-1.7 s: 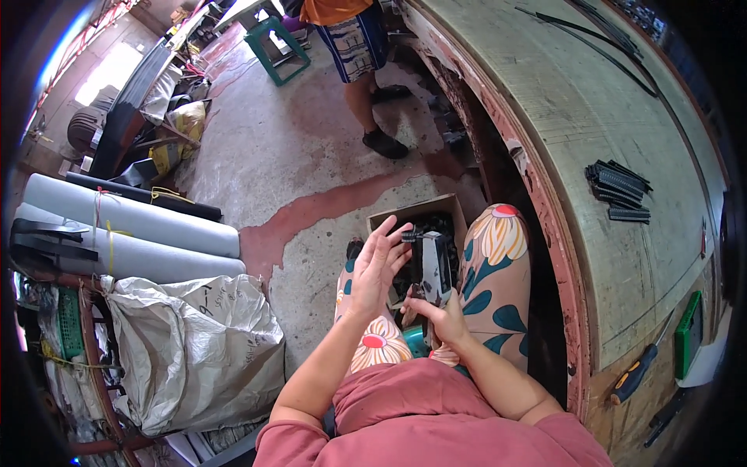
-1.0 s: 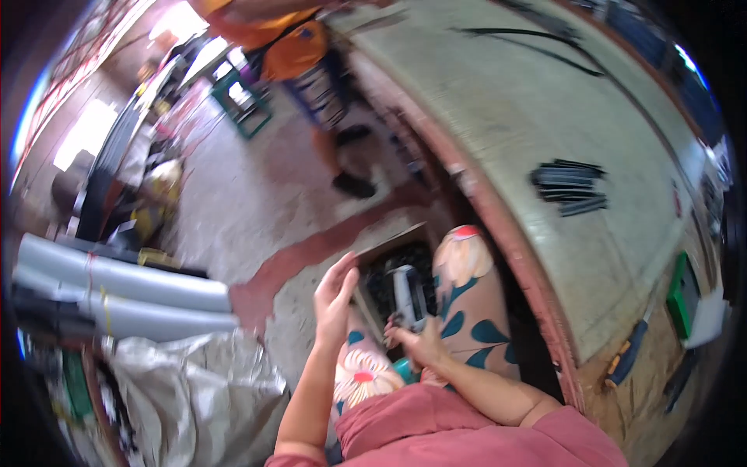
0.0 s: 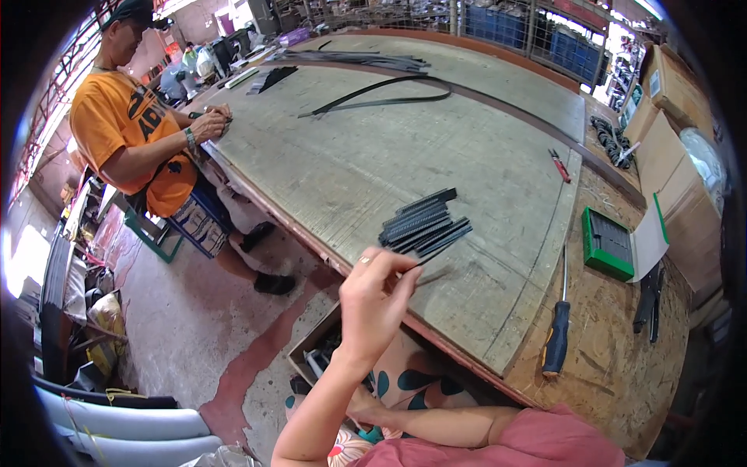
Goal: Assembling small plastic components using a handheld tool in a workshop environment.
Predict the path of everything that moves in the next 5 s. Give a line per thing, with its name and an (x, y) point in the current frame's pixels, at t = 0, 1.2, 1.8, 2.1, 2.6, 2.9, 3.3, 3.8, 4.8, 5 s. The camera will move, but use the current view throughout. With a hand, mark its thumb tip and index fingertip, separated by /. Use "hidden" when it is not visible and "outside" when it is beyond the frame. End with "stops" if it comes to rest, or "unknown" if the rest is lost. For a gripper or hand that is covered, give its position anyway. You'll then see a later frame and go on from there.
grey and black plier stapler: (319, 363) (349, 353) (346, 379) (343, 377) (344, 368) (344, 367) (331, 396) (324, 414) (327, 413) (331, 403)
black ribbed plastic strip: (444, 246) (347, 400) (320, 393) (322, 391) (328, 388) (328, 387) (285, 392) (281, 403) (286, 399) (298, 389)
left hand: (411, 272)/(406, 267) (353, 420)/(347, 414) (311, 389)/(314, 387) (318, 389)/(321, 390) (326, 393)/(327, 390) (328, 393)/(328, 390) (286, 397)/(286, 395) (283, 412)/(281, 410) (287, 410)/(284, 406) (259, 389)/(272, 390)
right hand: (330, 403)/(331, 387) (343, 383)/(343, 379) (336, 401)/(329, 382) (335, 399)/(331, 384) (340, 393)/(338, 382) (339, 392)/(339, 382) (339, 412)/(336, 392) (348, 422)/(331, 399) (347, 419)/(333, 399) (337, 422)/(336, 407)

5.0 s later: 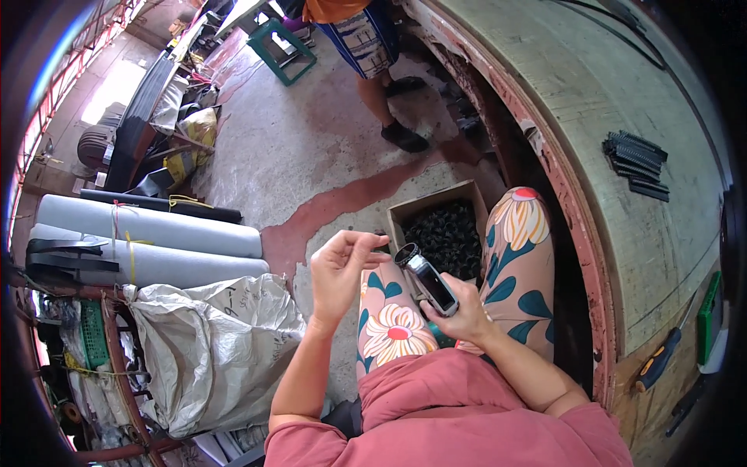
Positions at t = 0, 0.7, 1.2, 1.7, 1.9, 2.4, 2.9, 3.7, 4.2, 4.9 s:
grey and black plier stapler: (431, 285) (459, 260) (445, 271) (464, 260) (455, 255) (435, 228) (428, 228) (471, 245) (479, 236) (465, 244)
black ribbed plastic strip: (406, 253) (439, 225) (412, 217) (423, 208) hidden hidden hidden hidden hidden hidden
black ribbed plastic strip: hidden hidden hidden hidden hidden hidden (658, 207) (500, 197) (437, 287) (424, 270)
left hand: (369, 236)/(380, 242) (413, 246)/(435, 235) (395, 214)/(414, 199) (411, 207)/(414, 187) (479, 206)/(478, 179) (634, 188)/(634, 176) (641, 208)/(636, 195) (476, 229)/(477, 215) (421, 309)/(422, 301) (421, 269)/(420, 264)
right hand: (425, 309)/(433, 292) (434, 294)/(433, 287) (427, 300)/(430, 288) (439, 288)/(441, 277) (432, 285)/(435, 273) (429, 278)/(441, 264) (418, 279)/(427, 258) (442, 275)/(441, 269) (451, 263)/(452, 258) (439, 278)/(441, 268)

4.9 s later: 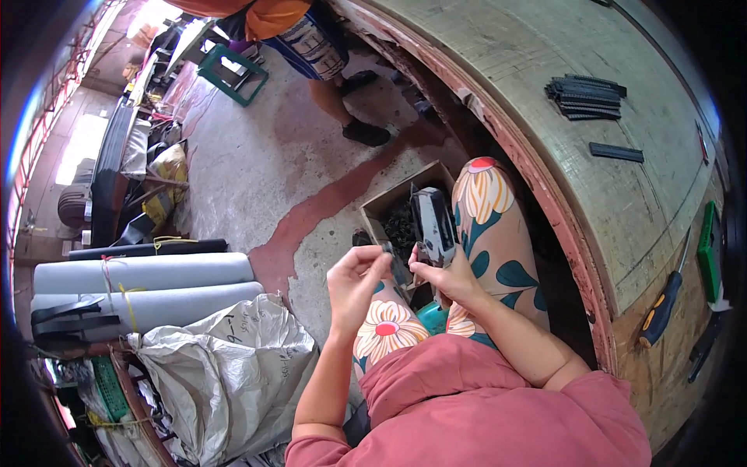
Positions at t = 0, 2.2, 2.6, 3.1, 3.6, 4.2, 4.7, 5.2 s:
grey and black plier stapler: (433, 228) (391, 284) (391, 288) (393, 286) (421, 277) (418, 247) (422, 253) (429, 256)
black ribbed plastic strip: (393, 262) (344, 258) (356, 261) (360, 259) (387, 248) (388, 222) (365, 210) hidden
left hand: (390, 261)/(389, 256) (337, 260)/(337, 258) (352, 275)/(350, 271) (353, 271)/(351, 267) (401, 265)/(437, 267) (362, 222)/(375, 201) (352, 211)/(358, 189) (548, 159)/(555, 141)
right hand: (413, 266)/(413, 256) (409, 301)/(409, 270) (411, 304)/(407, 271) (414, 303)/(410, 275) (406, 315)/(408, 290) (409, 284)/(407, 278) (410, 284)/(410, 274) (412, 265)/(417, 250)

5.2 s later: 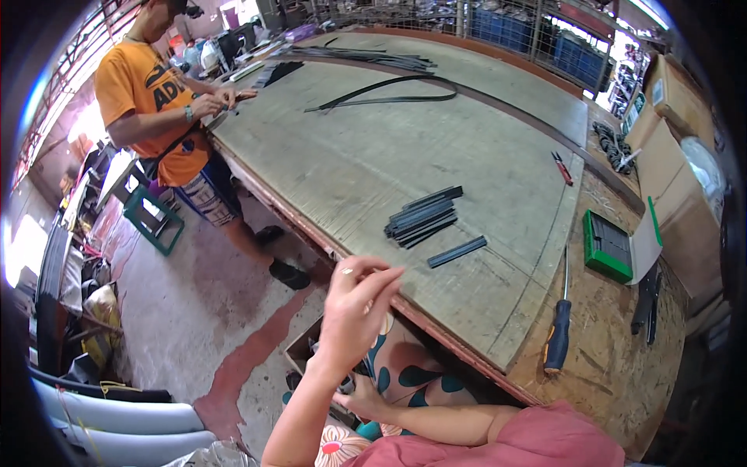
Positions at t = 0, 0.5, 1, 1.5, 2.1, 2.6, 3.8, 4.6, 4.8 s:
grey and black plier stapler: (345, 382) (346, 381) (355, 342) (352, 344) (342, 372) (338, 376) (333, 372) (320, 411) (320, 410)
black ribbed plastic strip: (456, 251) (423, 259) (327, 384) (344, 395) (313, 393) (319, 391) (309, 389) (282, 395) (285, 395)
left hand: (395, 287)/(397, 271) (392, 289)/(391, 280) (323, 408)/(323, 400) (351, 422)/(349, 417) (300, 387)/(301, 385) (311, 389)/(315, 389) (306, 393)/(306, 392) (282, 405)/(281, 403) (283, 406)/(281, 402)
right hand: (333, 392)/(335, 379) (333, 392)/(334, 378) (338, 368)/(337, 365) (342, 374)/(340, 369) (333, 395)/(330, 379) (332, 400)/(326, 383) (333, 397)/(334, 384) (343, 418)/(330, 395) (344, 418)/(330, 395)

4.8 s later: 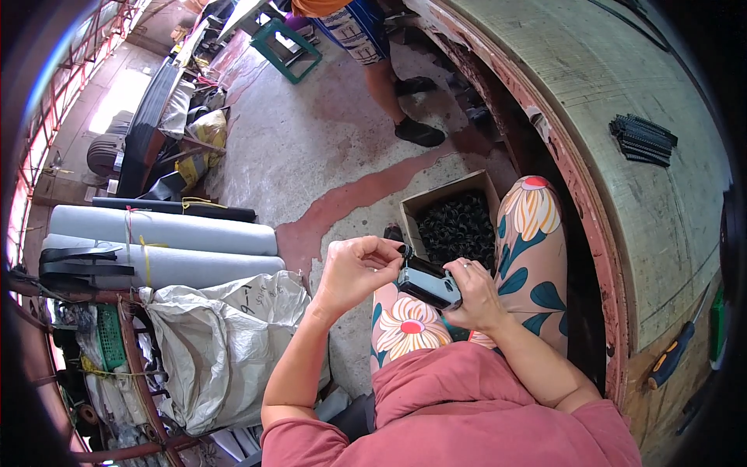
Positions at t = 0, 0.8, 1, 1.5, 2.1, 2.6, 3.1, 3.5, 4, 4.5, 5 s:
grey and black plier stapler: (427, 283) (452, 286) (461, 285) (451, 260) (477, 244) (462, 260) (471, 262) (459, 216) (494, 220) (492, 226) (485, 227)
black ribbed plastic strip: (406, 251) (425, 253) (438, 249) (430, 226) hidden hidden hidden hidden hidden hidden hidden
black ribbed plastic strip: hidden hidden hidden hidden hidden hidden hidden (655, 160) (442, 255) (454, 275) (461, 282)
left hand: (397, 262)/(396, 258) (440, 264)/(471, 276) (438, 266)/(470, 270) (411, 227)/(428, 208) (420, 210)/(413, 187) (633, 149)/(641, 135) (636, 173)/(636, 158) (626, 174)/(621, 166) (429, 279)/(430, 271) (440, 299)/(441, 293) (453, 308)/(452, 300)
right hand: (446, 302)/(448, 271) (433, 320)/(438, 303) (435, 322)/(438, 305) (436, 296)/(438, 289) (450, 274)/(452, 267) (445, 274)/(450, 265) (446, 271)/(448, 269) (445, 268)/(446, 273) (466, 248)/(466, 244) (466, 258)/(467, 249) (465, 260)/(464, 254)

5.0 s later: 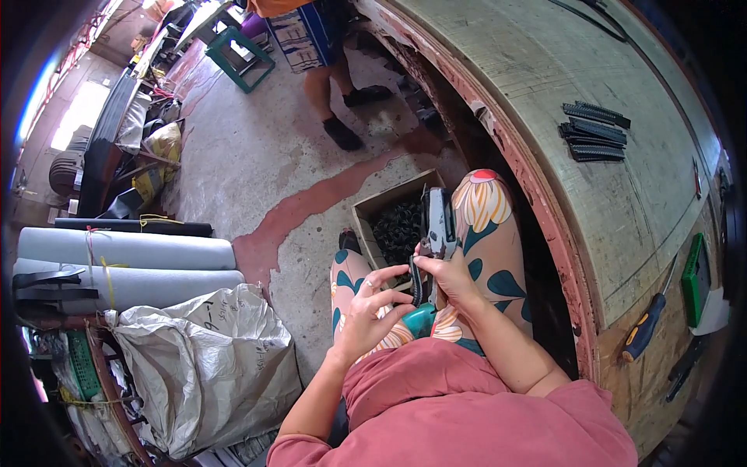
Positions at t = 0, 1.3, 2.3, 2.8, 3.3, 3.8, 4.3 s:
grey and black plier stapler: (435, 224) (424, 242) (389, 281) (382, 288) (384, 289) (400, 292) (413, 263)
black ribbed plastic strip: (416, 280) (398, 261) (340, 247) (349, 262) (352, 261) (368, 263) (385, 234)
left hand: (410, 306)/(408, 299) (389, 262)/(392, 263) (336, 256)/(336, 255) (344, 273)/(342, 268) (346, 273)/(345, 268) (389, 269)/(415, 274) (369, 259)/(391, 246)
right hand: (418, 258)/(416, 252) (407, 271)/(408, 259) (398, 300)/(402, 270) (401, 306)/(398, 273) (400, 307)/(400, 275) (386, 327)/(389, 301) (397, 297)/(396, 289)

